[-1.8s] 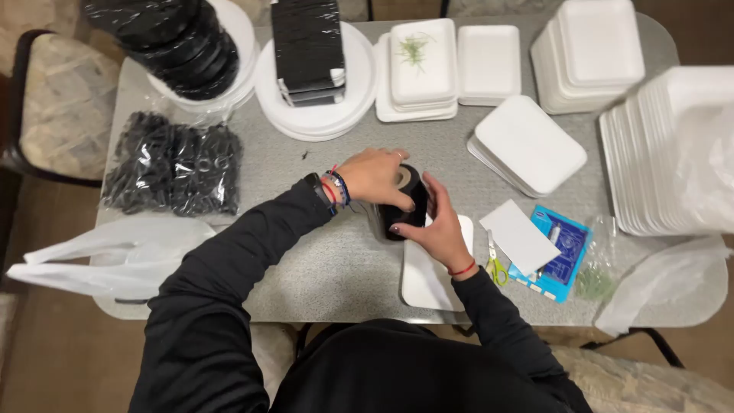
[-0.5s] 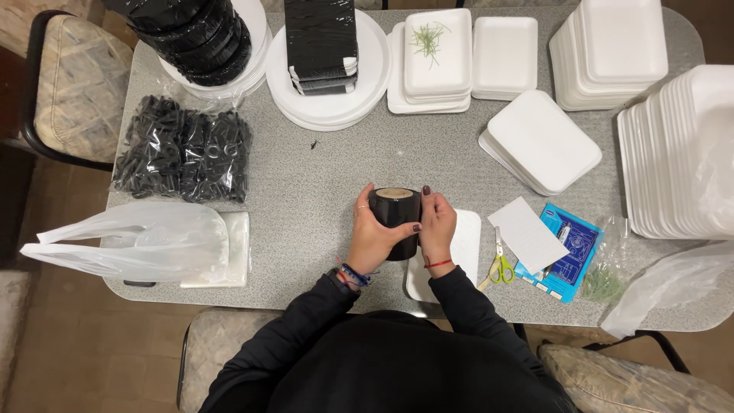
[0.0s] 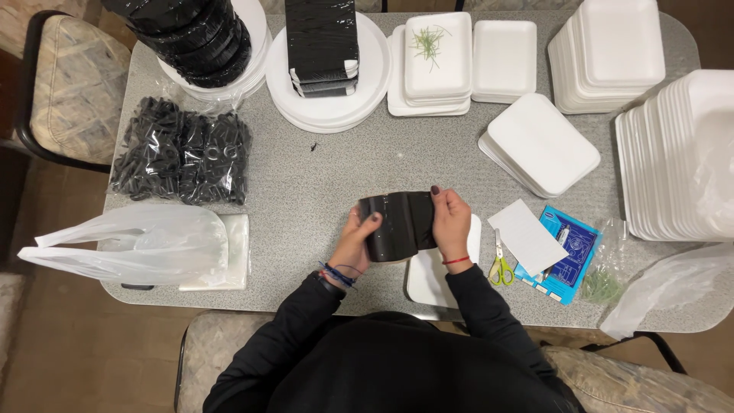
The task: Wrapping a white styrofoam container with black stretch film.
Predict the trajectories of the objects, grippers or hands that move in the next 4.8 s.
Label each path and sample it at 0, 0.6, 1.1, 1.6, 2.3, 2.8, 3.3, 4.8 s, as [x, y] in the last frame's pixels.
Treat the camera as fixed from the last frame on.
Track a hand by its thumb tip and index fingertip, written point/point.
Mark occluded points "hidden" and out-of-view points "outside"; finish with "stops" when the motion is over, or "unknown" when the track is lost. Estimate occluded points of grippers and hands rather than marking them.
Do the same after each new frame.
roll of black stretch film: [385, 227] [358, 222] [346, 227] [341, 230] [326, 236] [303, 231] [289, 219] [283, 183]
left hand: [377, 215]/[372, 199] [323, 209]/[366, 203] [315, 208]/[357, 205] [315, 212]/[344, 212] [293, 219]/[333, 223] [271, 218]/[308, 217] [274, 204]/[291, 207] [281, 173]/[267, 173]
right hand: [436, 187]/[436, 209] [457, 175]/[459, 196] [485, 175]/[486, 199] [515, 175]/[513, 195] [542, 178]/[537, 198] [558, 177]/[550, 195] [542, 177]/[538, 190] [483, 163]/[492, 172]

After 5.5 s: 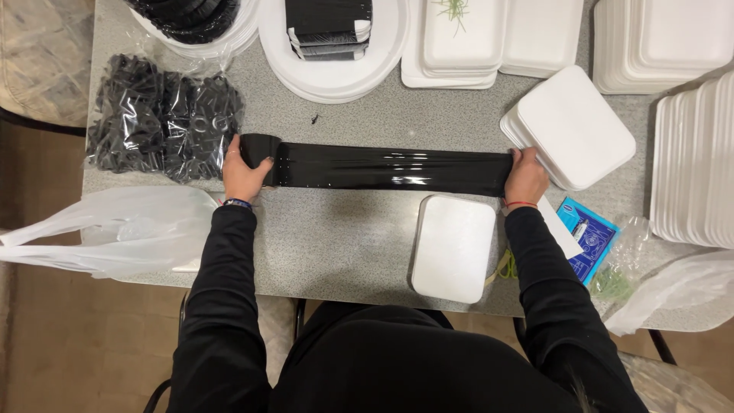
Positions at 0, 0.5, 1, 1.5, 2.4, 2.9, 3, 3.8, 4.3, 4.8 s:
roll of black stretch film: [259, 159] [274, 155] [274, 157] [273, 156] [258, 162] stops
white styrofoam container: [453, 249] [453, 249] [453, 249] [453, 249] [423, 223] [427, 220] [426, 226] [406, 230] [404, 169] [389, 161]
left hand: [272, 161]/[236, 134] [296, 163]/[299, 138] [295, 168]/[299, 142] [302, 165]/[301, 136] [414, 234]/[411, 224] [386, 232]/[368, 189] [386, 232]/[379, 192] [370, 249]/[362, 222] [365, 177]/[350, 165] [354, 166]/[340, 158]
right hand: [514, 149]/[523, 158] [515, 149]/[528, 157] [516, 153]/[533, 167] [488, 228]/[504, 231] [467, 254]/[490, 236] [462, 259]/[467, 233] [460, 262]/[467, 232] [428, 248]/[441, 223] [437, 188]/[445, 181] [420, 175]/[436, 174]

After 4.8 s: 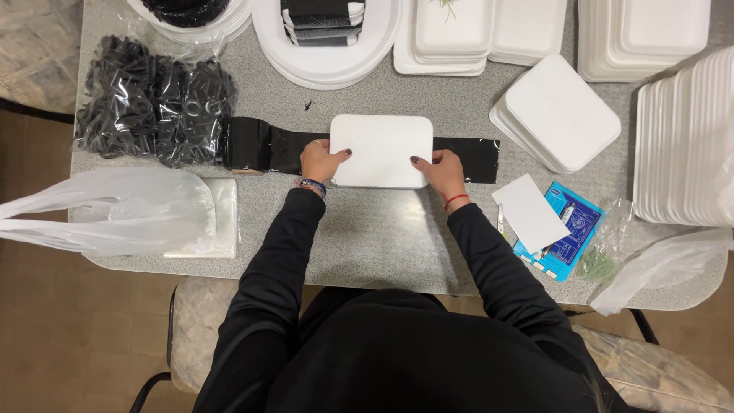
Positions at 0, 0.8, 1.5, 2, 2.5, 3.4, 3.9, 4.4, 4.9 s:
left hand: [349, 152]/[333, 146] [354, 155]/[335, 148] [414, 185]/[417, 148] [415, 185]/[416, 149] [415, 184]/[417, 148] [413, 185]/[415, 149] [413, 184]/[415, 149] [412, 183]/[413, 148] [411, 183]/[406, 144]
right hand: [413, 159]/[428, 159] [410, 163]/[428, 165] [416, 169]/[441, 161] [491, 167]/[498, 173] [512, 149]/[505, 160] [504, 139]/[499, 156] [495, 137]/[490, 156] [448, 125]/[441, 141] [426, 131]/[417, 137]

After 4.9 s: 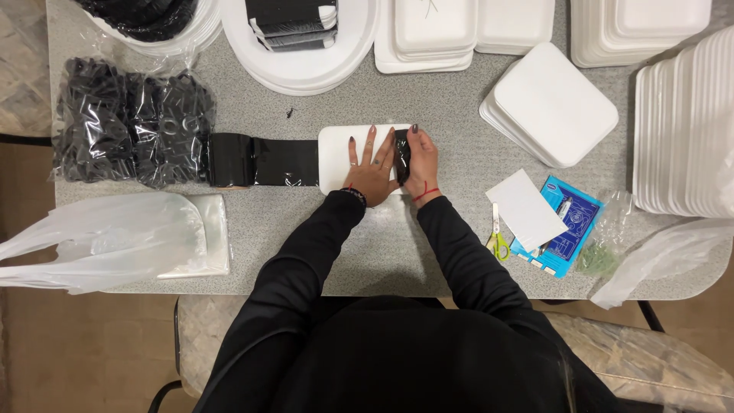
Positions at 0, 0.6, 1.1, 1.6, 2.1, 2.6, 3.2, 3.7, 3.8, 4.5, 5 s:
roll of black stretch film: [231, 159] [231, 159] [231, 159] [231, 159] [231, 159] [231, 159] [231, 152] [222, 146] [229, 144] [317, 146] [357, 149]
left hand: [401, 182]/[393, 142] [376, 173]/[383, 127] [375, 166]/[379, 124] [373, 160]/[381, 128] [374, 166]/[376, 137] [363, 161]/[358, 130] [261, 154]/[204, 138] [228, 136]/[228, 140] [227, 134]/[236, 141] [304, 141]/[324, 137] [364, 144]/[364, 140]
right hand: [413, 128]/[404, 135] [394, 128]/[392, 141] [388, 121]/[382, 143] [388, 127]/[382, 138] [399, 130]/[395, 137] [367, 201]/[377, 156] [371, 203]/[379, 156] [381, 197]/[375, 159] stops

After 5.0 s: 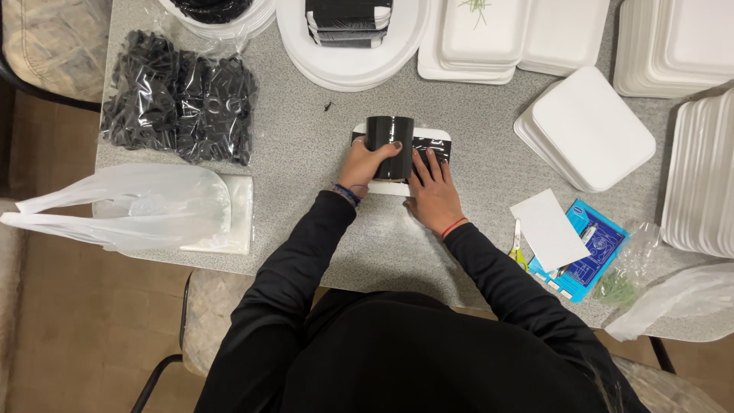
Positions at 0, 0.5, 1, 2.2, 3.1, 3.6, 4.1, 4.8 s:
roll of black stretch film: [390, 148] [402, 147] [408, 151] [418, 160] [446, 149] [468, 155] [469, 156] [473, 159]
left hand: [397, 144]/[396, 141] [416, 147]/[408, 143] [425, 151]/[395, 143] [411, 145]/[390, 140] [408, 147]/[391, 136] [431, 159]/[391, 135] [425, 158]/[387, 134] [394, 148]/[401, 109]
right hand: [407, 205]/[407, 165] [407, 202]/[408, 168] [408, 204]/[410, 169] [410, 203]/[448, 136] [449, 178]/[478, 142] [469, 181]/[497, 148] [472, 186]/[500, 148] [475, 173]/[503, 149]

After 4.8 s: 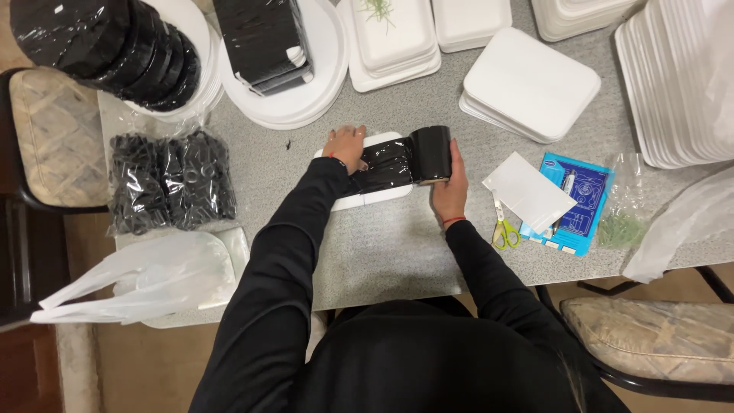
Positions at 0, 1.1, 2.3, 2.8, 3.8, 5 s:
roll of black stretch film: [431, 155] [434, 155] [434, 146] [389, 178] hidden [402, 247]
white styrofoam container: [366, 171] [364, 184] [392, 255] [394, 247] [364, 219] [266, 139]
left hand: [363, 166]/[359, 130] [354, 179]/[352, 156] [369, 276]/[365, 231] [368, 275]/[358, 224] [321, 228]/[303, 197] [230, 170]/[194, 143]
right hand: [438, 168]/[454, 138] [439, 172]/[456, 138] [441, 153]/[446, 122] [394, 200]/[382, 177] [383, 208]/[373, 179] [396, 225]/[385, 209]

